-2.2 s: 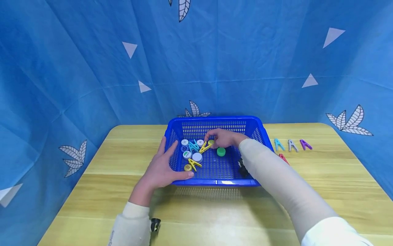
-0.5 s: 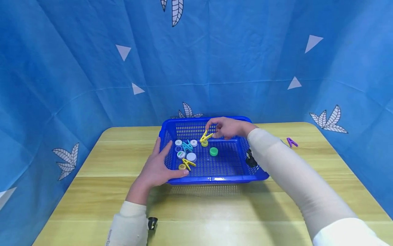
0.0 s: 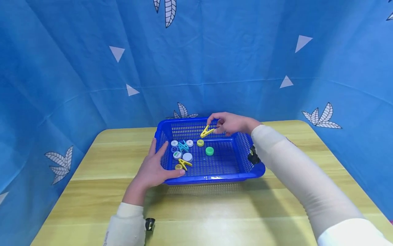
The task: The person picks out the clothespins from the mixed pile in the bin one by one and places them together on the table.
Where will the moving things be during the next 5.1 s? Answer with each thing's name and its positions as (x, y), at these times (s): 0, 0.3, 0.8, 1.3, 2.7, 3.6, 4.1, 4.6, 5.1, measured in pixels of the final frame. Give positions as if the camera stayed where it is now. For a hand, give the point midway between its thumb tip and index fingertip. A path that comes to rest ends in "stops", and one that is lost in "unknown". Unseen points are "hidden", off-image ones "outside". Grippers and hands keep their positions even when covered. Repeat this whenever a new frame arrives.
yellow clothespin: (207, 132) (213, 129) (226, 127) (241, 126) (278, 144) (284, 152) stops
right hand: (212, 128) (218, 126) (231, 123) (247, 124) (284, 146) (290, 155) (289, 158) (287, 158) (286, 159)

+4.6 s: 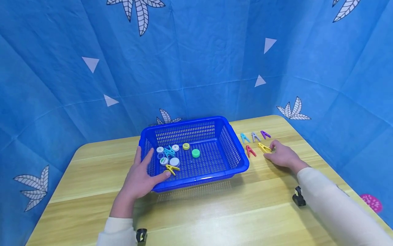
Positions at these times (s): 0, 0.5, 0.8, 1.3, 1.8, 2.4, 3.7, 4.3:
right hand: (268, 152) (266, 153) (266, 153) (266, 153) (265, 145) (251, 128) (217, 118) (207, 117)

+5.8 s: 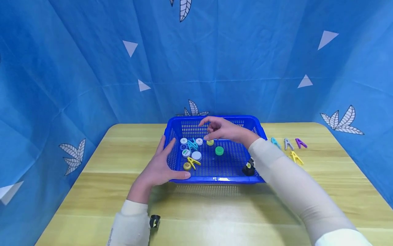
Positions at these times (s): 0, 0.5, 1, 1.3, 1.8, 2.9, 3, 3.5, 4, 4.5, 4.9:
right hand: (203, 132) (197, 146) (197, 152) (197, 155) (196, 159) (194, 163) (194, 163) (193, 164) (191, 161) (192, 164) (192, 165)

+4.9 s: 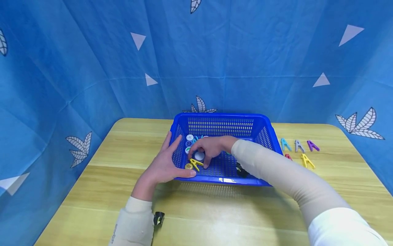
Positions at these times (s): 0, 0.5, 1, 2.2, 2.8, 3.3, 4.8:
yellow clothespin: (196, 163) (196, 160) (198, 155) (216, 140) (243, 135) (253, 133) (293, 144)
right hand: (197, 163) (197, 160) (199, 154) (217, 139) (243, 134) (254, 133) (291, 143)

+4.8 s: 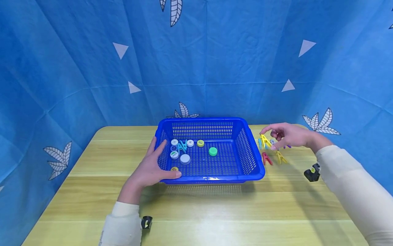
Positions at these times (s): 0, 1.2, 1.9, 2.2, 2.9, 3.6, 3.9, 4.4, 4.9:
yellow clothespin: (266, 141) (287, 153) (293, 156) (295, 157) (290, 158) stops
right hand: (266, 141) (286, 153) (293, 156) (294, 158) (293, 158) (289, 152) (283, 149) (274, 139) (263, 131)

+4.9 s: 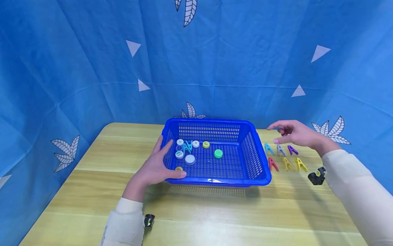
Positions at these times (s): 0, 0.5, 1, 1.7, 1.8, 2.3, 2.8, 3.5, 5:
right hand: (270, 135) (257, 129) (240, 127) (221, 131) (218, 133) (207, 136) (197, 139) (192, 143) (188, 148)

